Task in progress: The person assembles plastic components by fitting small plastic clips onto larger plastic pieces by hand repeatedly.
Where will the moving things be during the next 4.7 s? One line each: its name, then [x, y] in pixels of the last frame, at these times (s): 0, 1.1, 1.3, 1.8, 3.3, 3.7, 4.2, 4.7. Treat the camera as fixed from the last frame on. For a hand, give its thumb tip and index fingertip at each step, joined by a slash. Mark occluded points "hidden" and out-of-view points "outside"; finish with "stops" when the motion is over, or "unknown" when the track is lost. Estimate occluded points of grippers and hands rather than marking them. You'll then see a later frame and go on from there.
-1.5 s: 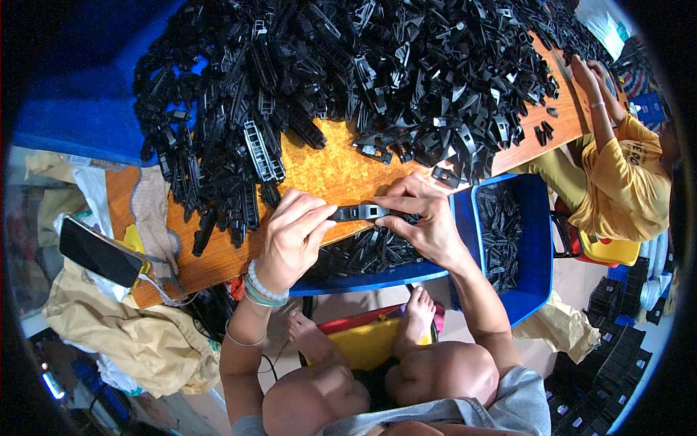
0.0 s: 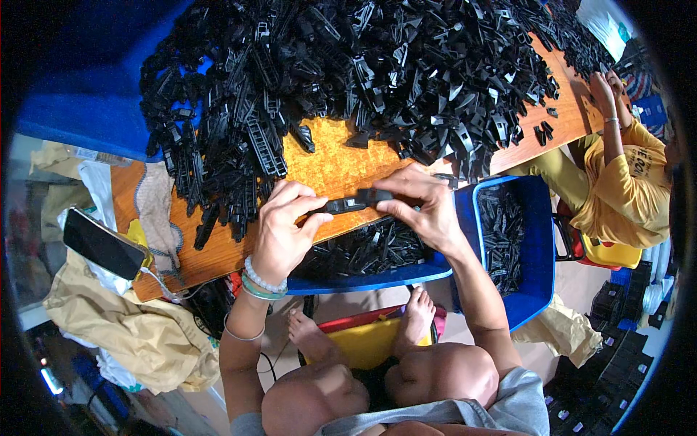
long black plastic piece: [302, 135] [308, 140] [313, 156] [332, 211] [333, 210] [334, 214] [335, 214] hidden
small black plastic clip: [357, 141] [360, 145] [363, 162] [353, 196] hidden hidden hidden hidden
small black plastic clip: [445, 180] [445, 180] [445, 180] [445, 180] [370, 190] [367, 209] [360, 211] hidden
left hand: [326, 216]/[321, 200] [322, 183]/[316, 163] [320, 192]/[325, 172] [315, 220]/[316, 207] [326, 216]/[324, 200] [324, 218]/[320, 205] [328, 222]/[322, 209] [302, 212]/[295, 182]
right hand: [380, 208]/[376, 186] [368, 186]/[360, 162] [367, 171]/[364, 150] [350, 209]/[344, 185] [373, 195]/[375, 166] [372, 219]/[372, 199] [372, 220]/[368, 200] [397, 190]/[403, 176]

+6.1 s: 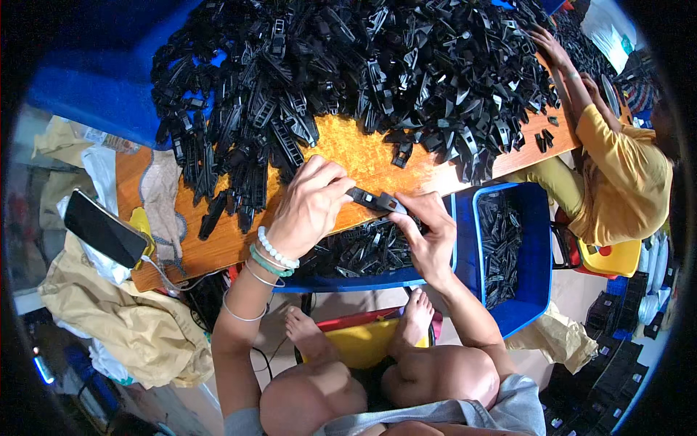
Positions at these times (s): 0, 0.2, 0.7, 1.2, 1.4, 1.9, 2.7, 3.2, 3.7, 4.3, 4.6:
small black plastic clip: [391, 204] [387, 211] [391, 194] [372, 199] hidden hidden hidden hidden hidden hidden hidden
long black plastic piece: hidden hidden hidden hidden hidden [360, 188] [342, 179] hidden hidden hidden hidden
small black plastic clip: [402, 155] [402, 155] [402, 155] [402, 155] [402, 155] [394, 155] [365, 187] hidden hidden hidden hidden
long black plastic piece: hidden hidden hidden hidden hidden [311, 147] [311, 147] [321, 148] [354, 181] [342, 190] hidden
small black plastic clip: hidden hidden hidden hidden hidden [400, 136] [400, 136] [400, 136] [379, 164] [358, 189] hidden
left hand: [345, 196]/[348, 180] [347, 198]/[351, 182] [349, 194]/[352, 180] [354, 204]/[354, 184] [293, 187]/[294, 167] [347, 197]/[362, 169] [317, 188]/[324, 171] [316, 169]/[321, 145] [346, 191]/[346, 172] [337, 196]/[340, 183] [324, 174]/[328, 152]
right hand: [385, 217]/[392, 194] [380, 216]/[384, 193] [391, 208]/[394, 190] [381, 212]/[380, 194] [416, 166]/[411, 150] [398, 168]/[399, 150] [368, 205]/[371, 186] [399, 200]/[401, 183] [372, 178]/[375, 152] [369, 199]/[367, 179] [382, 199]/[380, 172]

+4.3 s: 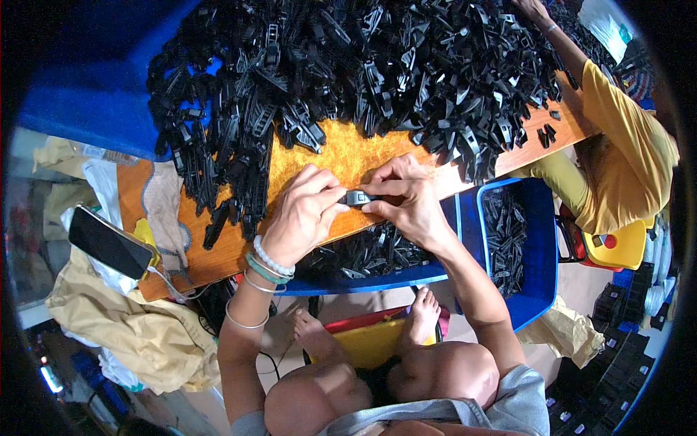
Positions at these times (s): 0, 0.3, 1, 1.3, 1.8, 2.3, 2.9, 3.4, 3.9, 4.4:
long black plastic piece: hidden hidden [344, 187] [333, 189] [344, 204] [344, 208] [354, 235] hidden hidden hidden
small black plastic clip: hidden hidden hidden hidden [387, 174] [375, 201] [370, 236] hidden hidden hidden
long black plastic piece: hidden hidden [318, 150] [318, 150] [318, 150] [318, 150] [318, 150] [318, 150] [330, 206] [325, 218]
small black plastic clip: hidden hidden [379, 159] [359, 152] [359, 152] [359, 152] [359, 152] [367, 159] [358, 196] [346, 210]
left hand: [337, 205]/[340, 191] [324, 183]/[326, 161] [335, 209]/[352, 193] [339, 206]/[329, 190] [329, 215]/[323, 201] [329, 217]/[325, 202] [347, 238]/[333, 211] [332, 202]/[327, 188] [326, 212]/[319, 187] [332, 217]/[319, 193]
right hand: [370, 206]/[366, 186] [383, 206]/[380, 179] [401, 186]/[389, 157] [393, 173]/[395, 158] [390, 170]/[387, 160] [378, 211]/[373, 186] [366, 243]/[359, 217] [373, 171]/[377, 153] [371, 204]/[366, 186] [358, 222]/[351, 207]

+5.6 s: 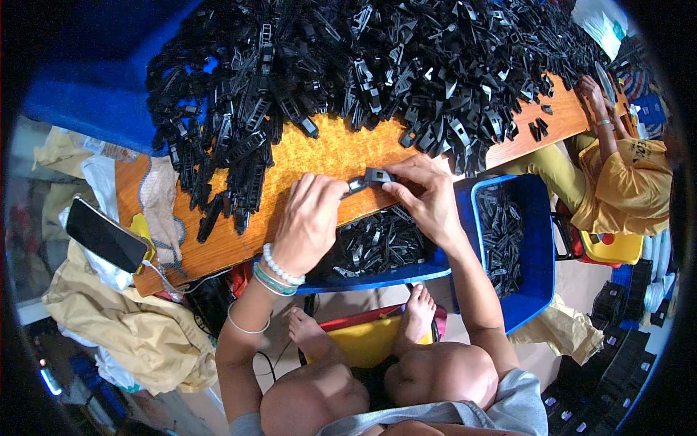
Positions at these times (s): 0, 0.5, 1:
long black plastic piece: [353, 186] [338, 199] hidden
small black plastic clip: [379, 175] [357, 194] hidden
left hand: [339, 201]/[339, 187] [340, 207]/[335, 191] [411, 143]/[414, 104]
right hand: [389, 186]/[389, 167] [364, 209]/[357, 190] [445, 149]/[483, 115]

